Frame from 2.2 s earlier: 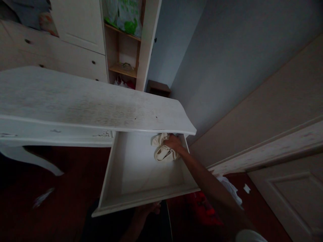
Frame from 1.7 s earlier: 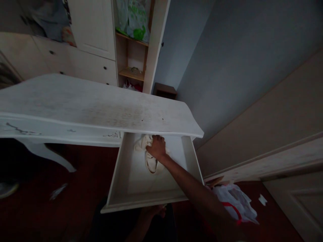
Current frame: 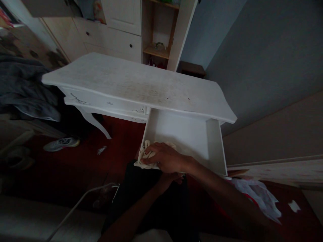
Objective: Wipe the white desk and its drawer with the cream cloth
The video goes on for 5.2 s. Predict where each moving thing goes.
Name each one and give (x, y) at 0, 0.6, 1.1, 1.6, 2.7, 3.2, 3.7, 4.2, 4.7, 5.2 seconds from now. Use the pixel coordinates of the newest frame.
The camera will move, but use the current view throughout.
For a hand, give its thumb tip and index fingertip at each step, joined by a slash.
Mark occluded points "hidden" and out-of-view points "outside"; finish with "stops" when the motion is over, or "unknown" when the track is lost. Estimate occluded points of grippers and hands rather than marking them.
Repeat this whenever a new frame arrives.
cream cloth: (150, 155) (198, 158) (202, 151) (198, 127) (194, 128) (196, 150) (188, 155) (160, 146) (171, 131) (196, 143)
white desk drawer: (183, 143) (174, 144) (171, 145) (171, 148) (171, 147) (172, 146) (173, 145) (179, 146) stops
right hand: (156, 161)/(141, 166) (214, 170)/(195, 168) (207, 157)/(203, 160) (204, 130)/(199, 133) (186, 125)/(195, 119) (190, 147)/(195, 142) (185, 156)/(184, 150) (154, 145)/(154, 136) (175, 121)/(175, 116) (199, 132)/(200, 133)

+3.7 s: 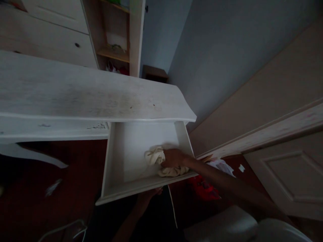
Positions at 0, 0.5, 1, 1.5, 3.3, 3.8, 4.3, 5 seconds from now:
cream cloth: (165, 162) (133, 163) (143, 142) (170, 148) (168, 104) stops
white desk drawer: (147, 157) (153, 156) (154, 156) (153, 156) (152, 155) (153, 154) (157, 150) (153, 132)
left hand: (159, 187)/(160, 190) (158, 187)/(160, 189) (158, 187)/(161, 187) (158, 186)/(161, 188) (157, 186)/(159, 187) (159, 186)/(161, 184) (159, 176)/(163, 180) (151, 138)/(154, 142)
right hand: (161, 164)/(160, 158) (125, 165)/(123, 154) (145, 130)/(144, 125) (170, 136)/(171, 136) (180, 98)/(179, 105) (180, 98)/(180, 105) (180, 99)/(178, 103) (180, 100)/(176, 102)

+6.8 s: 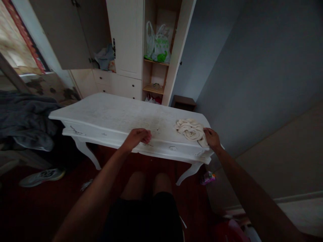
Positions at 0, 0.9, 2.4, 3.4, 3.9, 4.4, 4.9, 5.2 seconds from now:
cream cloth: (191, 130) (189, 131) (153, 151) (182, 162) (184, 158) (154, 158) (179, 120) (171, 127)
left hand: (150, 132)/(150, 136) (122, 116)/(123, 118) stops
right hand: (204, 128)/(201, 130) (190, 123)/(197, 126) (161, 155)/(153, 148) (191, 168)/(185, 156) (187, 155)/(191, 149) (159, 163)/(156, 149) (183, 119)/(187, 108) (170, 127)/(171, 119)

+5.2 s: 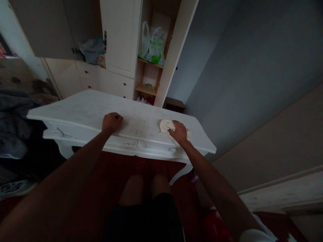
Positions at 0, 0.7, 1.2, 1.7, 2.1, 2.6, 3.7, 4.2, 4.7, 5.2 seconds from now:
cream cloth: (171, 129) (174, 129) (174, 129) (174, 129) (174, 129) (174, 129) (174, 129) (174, 129) (177, 131) (173, 145)
white desk drawer: (172, 149) (172, 149) (172, 149) (172, 149) (172, 151) (175, 160) (173, 178) (173, 179) (174, 181) (176, 181)
left hand: (121, 117)/(122, 118) (121, 117)/(120, 118) (121, 117)/(120, 118) (121, 117)/(119, 118) (121, 117)/(119, 117) (121, 118)/(119, 117) (122, 119)/(120, 118) (154, 117)/(147, 109) (182, 134)/(178, 119) (175, 152)/(176, 140)
right hand: (170, 129)/(170, 122) (185, 143)/(182, 139) (181, 163)/(180, 166) (173, 147)/(168, 152) (172, 150)/(169, 154) (176, 168)/(173, 174) (175, 212)/(166, 221) (176, 214)/(167, 219) (172, 213)/(163, 211) (175, 213)/(166, 217)

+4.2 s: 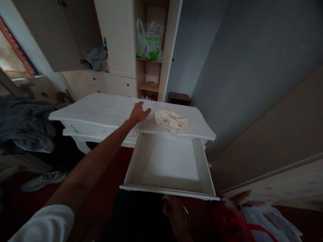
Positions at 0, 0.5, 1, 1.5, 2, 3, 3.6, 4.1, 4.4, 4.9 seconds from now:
cream cloth: (171, 120) (175, 122) (169, 135) (159, 158) (161, 158) (173, 149) (183, 152) (182, 167) (184, 170) (174, 169)
white desk drawer: (169, 165) (171, 167) (172, 167) (173, 168) (172, 168) (168, 167) (164, 167) (162, 163) (163, 163) (165, 165)
left hand: (148, 110)/(142, 103) (178, 124)/(174, 110) (170, 140)/(171, 130) (157, 158)/(155, 144) (162, 154)/(156, 142) (181, 143)/(181, 140) (192, 148)/(194, 147) (196, 180)/(199, 175) (193, 186)/(202, 183) (186, 188)/(193, 187)
right hand: (170, 195)/(164, 199) (167, 194)/(161, 193) (169, 194)/(163, 198) (169, 195)/(163, 199) (169, 195)/(164, 197) (167, 195)/(161, 200) (166, 197)/(163, 211) (166, 198)/(164, 211) (167, 197)/(164, 210) (167, 196)/(163, 207)

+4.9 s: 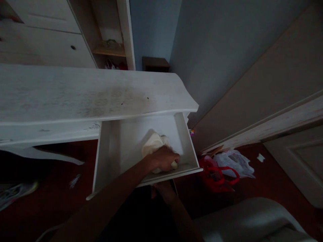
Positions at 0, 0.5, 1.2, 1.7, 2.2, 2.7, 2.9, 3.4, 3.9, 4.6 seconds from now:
cream cloth: (157, 151) (144, 150) (124, 148) (127, 142) (119, 147) (107, 158) (116, 173) (155, 169) (176, 152) (170, 131)
white desk drawer: (145, 152) (151, 150) (154, 153) (154, 153) (155, 153) (151, 149) (151, 149) (147, 149) (144, 150) (145, 150)
right hand: (152, 183)/(151, 192) (152, 184)/(149, 186) (153, 182)/(149, 182) stops

